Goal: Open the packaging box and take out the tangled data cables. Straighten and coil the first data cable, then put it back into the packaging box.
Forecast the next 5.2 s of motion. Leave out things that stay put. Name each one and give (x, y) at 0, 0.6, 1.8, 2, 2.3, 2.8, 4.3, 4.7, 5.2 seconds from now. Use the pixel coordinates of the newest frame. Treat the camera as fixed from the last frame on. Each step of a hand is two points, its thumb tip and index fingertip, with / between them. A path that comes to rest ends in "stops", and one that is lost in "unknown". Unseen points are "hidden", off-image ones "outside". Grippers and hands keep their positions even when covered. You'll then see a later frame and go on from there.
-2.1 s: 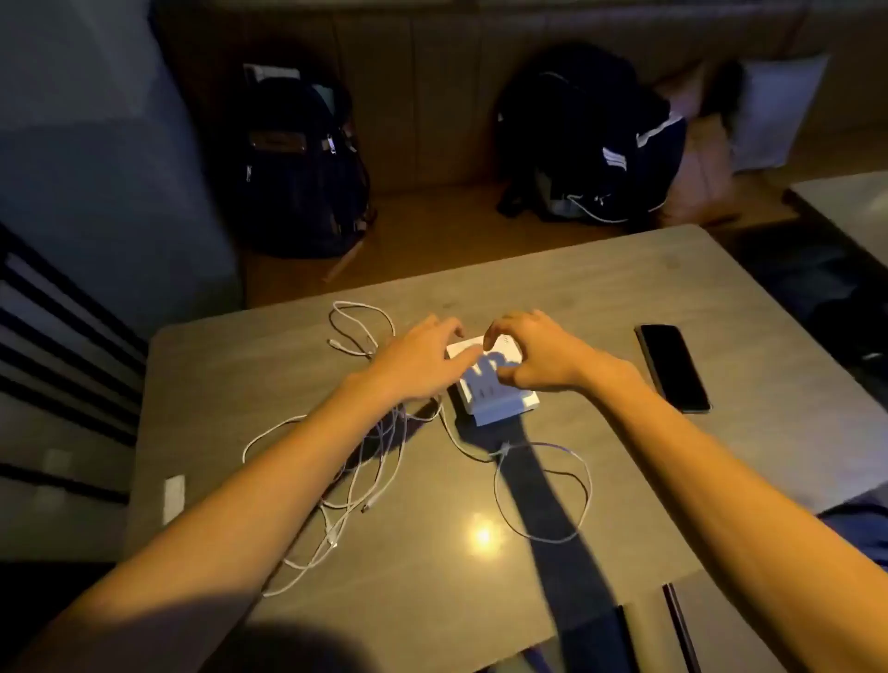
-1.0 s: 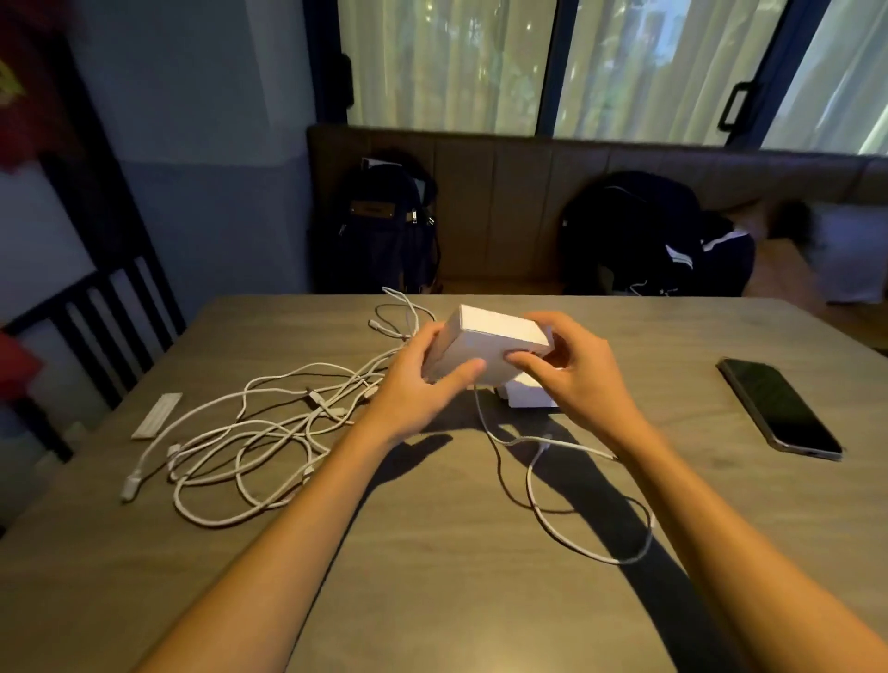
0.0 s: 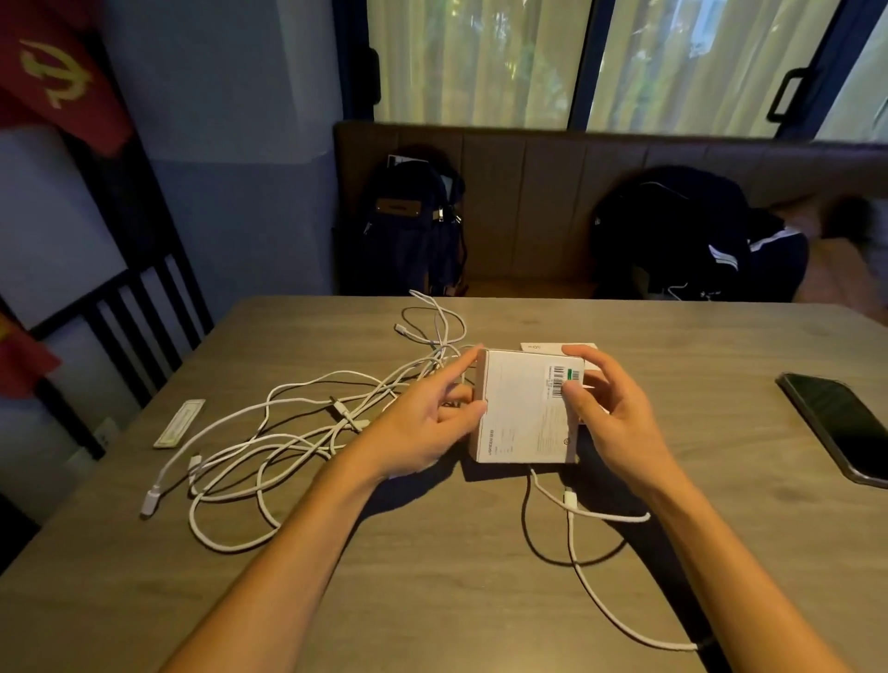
white cardboard packaging box with flap: (527, 407) (523, 404) (489, 445) (491, 444) (491, 442) (493, 439) (298, 340) (167, 374) (167, 374)
white data cable: hidden hidden hidden hidden hidden hidden (358, 408) (363, 411) (405, 344)
tangle of white cables: (291, 444) (291, 444) (291, 444) (291, 444) (291, 444) (291, 444) (311, 457) (321, 477) (331, 484)
left hand: (483, 408)/(478, 337) (479, 373)/(492, 314) (488, 367)/(501, 342) (476, 347)/(494, 327) (479, 345)/(495, 324) (463, 340)/(483, 325) (298, 379)/(319, 333) (370, 397)/(381, 398) (360, 371)/(370, 398)
right hand: (567, 386)/(565, 354) (562, 387)/(556, 360) (519, 410)/(494, 386) (530, 420)/(506, 383) (528, 429)/(508, 376) (516, 435)/(508, 390) (338, 419)/(362, 413) (362, 411)/(365, 394) (438, 337)/(441, 337)

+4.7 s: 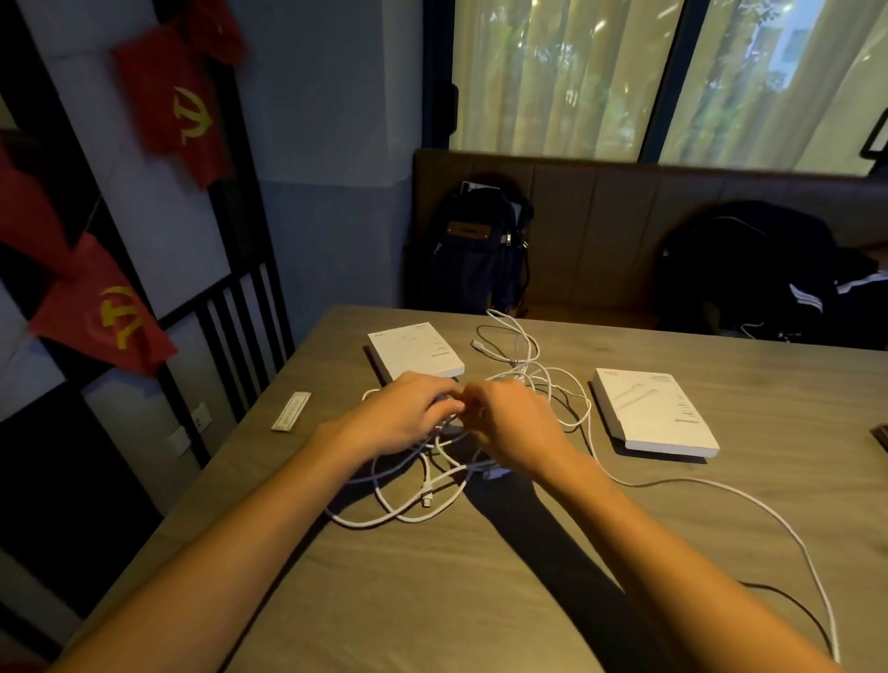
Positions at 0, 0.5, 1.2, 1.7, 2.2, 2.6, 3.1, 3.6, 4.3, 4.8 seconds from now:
white data cable: (455, 416) (509, 359) (536, 393) (548, 312) (575, 217) (500, 353) (575, 308) (499, 341) (512, 345) (562, 382)
tangle of white cables: (430, 469) (480, 476) (541, 506) (583, 535) (586, 585) stops
left hand: (463, 404)/(470, 406) (470, 379)/(477, 404) (518, 341)/(538, 367) (523, 297)/(518, 343) (509, 274)/(508, 317) (452, 249)/(482, 265) (527, 310)/(539, 385) (500, 285)/(525, 307) (499, 298)/(536, 313) (562, 365)/(560, 427)
right hand: (455, 416)/(457, 402) (538, 355)/(538, 355) (536, 412)/(536, 432) (558, 328)/(564, 337) (543, 363)/(551, 374) (525, 451)/(548, 471) (611, 296)/(619, 307) (531, 440)/(517, 427) (529, 450)/(514, 449) (573, 323)/(575, 324)

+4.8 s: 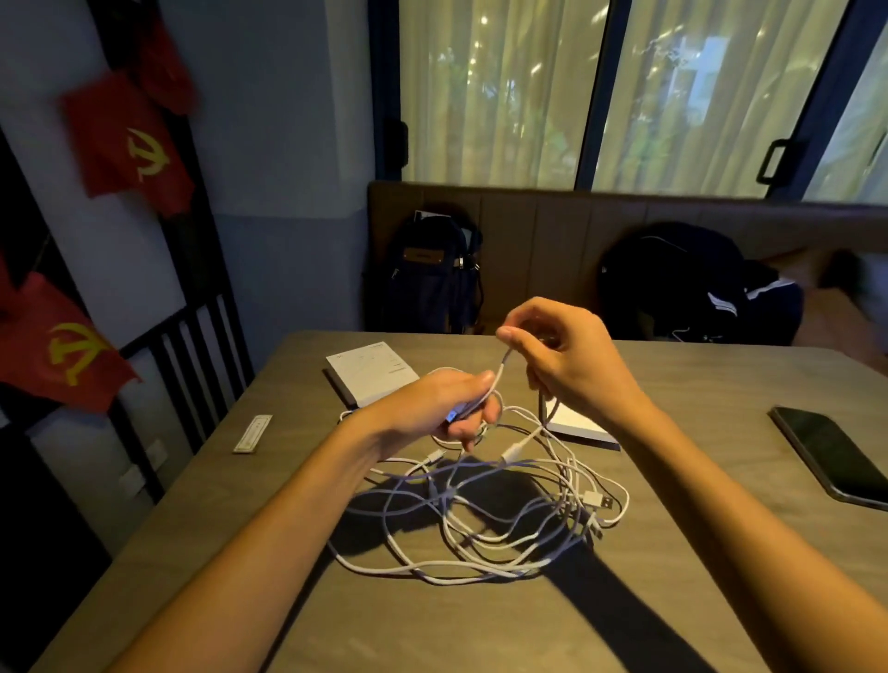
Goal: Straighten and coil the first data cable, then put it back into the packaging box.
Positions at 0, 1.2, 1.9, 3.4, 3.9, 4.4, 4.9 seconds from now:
white data cable: (493, 382) (478, 404) (494, 406) (496, 424) (497, 426) (492, 422) (478, 401)
left hand: (492, 367)/(494, 420) (488, 363)/(504, 407) (492, 361)/(498, 375) (490, 384)/(500, 374) (489, 393)/(505, 379) (472, 400)/(502, 387) (464, 367)/(488, 360)
right hand: (498, 331)/(501, 332) (488, 385)/(488, 388) (514, 367)/(501, 372) (509, 410)/(500, 380) (508, 395)/(507, 387) stops

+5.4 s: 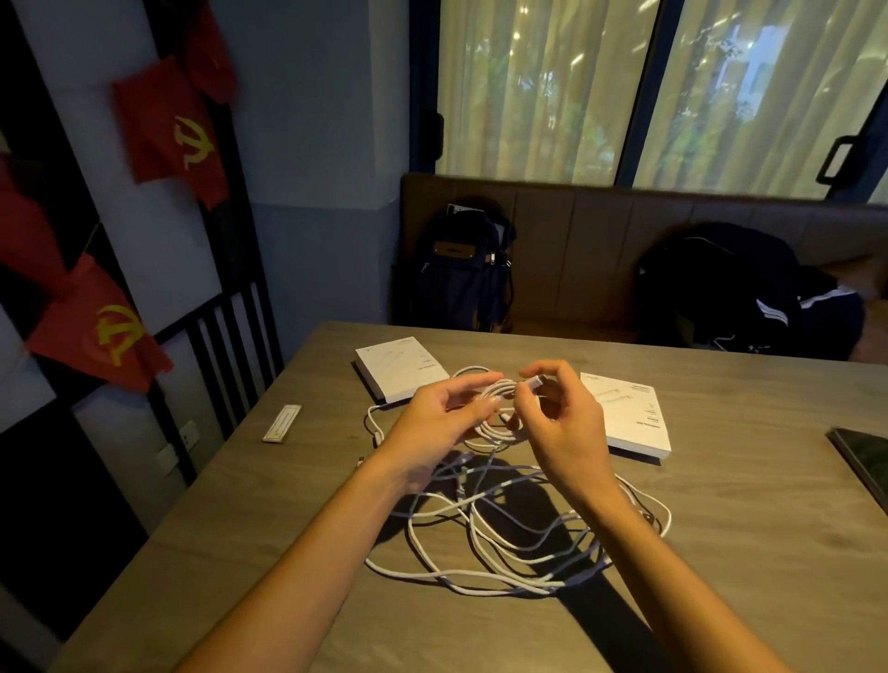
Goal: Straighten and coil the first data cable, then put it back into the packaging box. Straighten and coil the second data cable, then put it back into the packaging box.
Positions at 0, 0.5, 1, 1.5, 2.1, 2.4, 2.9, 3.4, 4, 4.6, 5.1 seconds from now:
white cardboard packaging box with flap: (400, 369) (408, 361) (407, 352) (409, 362) (429, 421) (430, 423) (428, 425) (425, 425) (421, 425) (398, 364) (394, 363)
white data cable: (499, 412) (472, 404) (467, 393) (452, 327) (454, 351) (445, 351) (432, 368) (432, 385) hidden hidden hidden
left hand: (497, 399)/(506, 371) (422, 384)/(425, 360) (399, 377)/(410, 354) (401, 310)/(410, 295) (396, 364)/(409, 382) (402, 366)/(399, 381) (384, 365)/(392, 385) (403, 375)/(394, 379) (409, 392)/(392, 377) (371, 340)/(352, 336) (362, 366)/(354, 372)
right hand: (518, 386)/(520, 374) (486, 398)/(474, 391) (482, 383)/(468, 389) (471, 313)/(459, 301) (466, 340)/(454, 318) (454, 336)/(442, 314) (444, 356)/(430, 341) (455, 379)/(429, 370) (442, 378)/(423, 384) (459, 343)/(437, 320) (467, 391)/(445, 376)

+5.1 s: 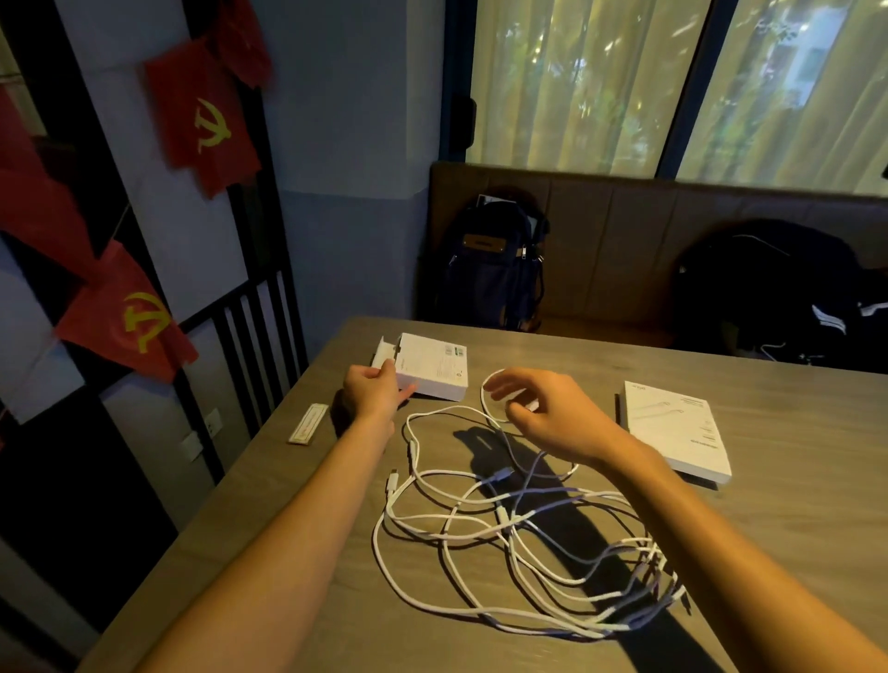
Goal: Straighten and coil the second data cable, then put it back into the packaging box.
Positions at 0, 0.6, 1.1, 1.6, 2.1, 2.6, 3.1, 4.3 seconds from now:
white data cable: (501, 506) (500, 491) (492, 432) (492, 419) (495, 371) (542, 353) (511, 302) (529, 299)
tangle of white cables: (516, 541) (516, 541) (536, 552) (566, 496) (581, 434) stops
left hand: (391, 365)/(383, 371) (469, 443)/(475, 441) (489, 393)/(497, 394) (491, 446)/(504, 426) (493, 320)/(524, 306) (533, 342)/(532, 385) (474, 249)/(520, 238) (542, 318)/(552, 274)
right hand: (507, 401)/(484, 383) (503, 478)/(491, 461) (484, 421)/(494, 402) (504, 385)/(481, 373) (480, 431)/(481, 426) (547, 355)/(553, 351) (509, 422)/(497, 418) (529, 411)/(537, 404)

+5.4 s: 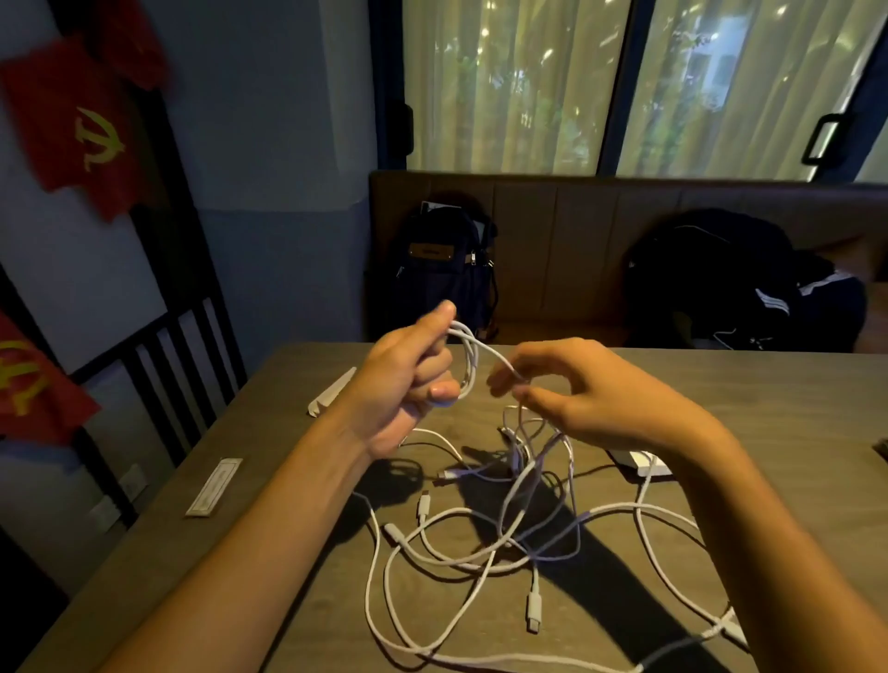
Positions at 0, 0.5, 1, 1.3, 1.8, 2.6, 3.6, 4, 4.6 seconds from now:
white data cable: (465, 355) (436, 284) (475, 341) (471, 354) (449, 346) (475, 339) (458, 330) (442, 326) (462, 330)
left hand: (451, 309)/(435, 351) (422, 260)/(466, 226) (453, 337)/(467, 381) (461, 313)/(472, 364) (412, 306)/(431, 351) (458, 310)/(477, 339) (436, 300)/(444, 343) (424, 287)/(424, 337) (441, 290)/(454, 332)
right hand: (512, 389)/(486, 382) (453, 345)/(433, 347) (516, 336)/(493, 331) (528, 320)/(501, 334) (481, 346)/(449, 369) (505, 314)/(488, 313) (483, 345)/(466, 312) (498, 367)/(481, 326) (487, 348)/(485, 338)

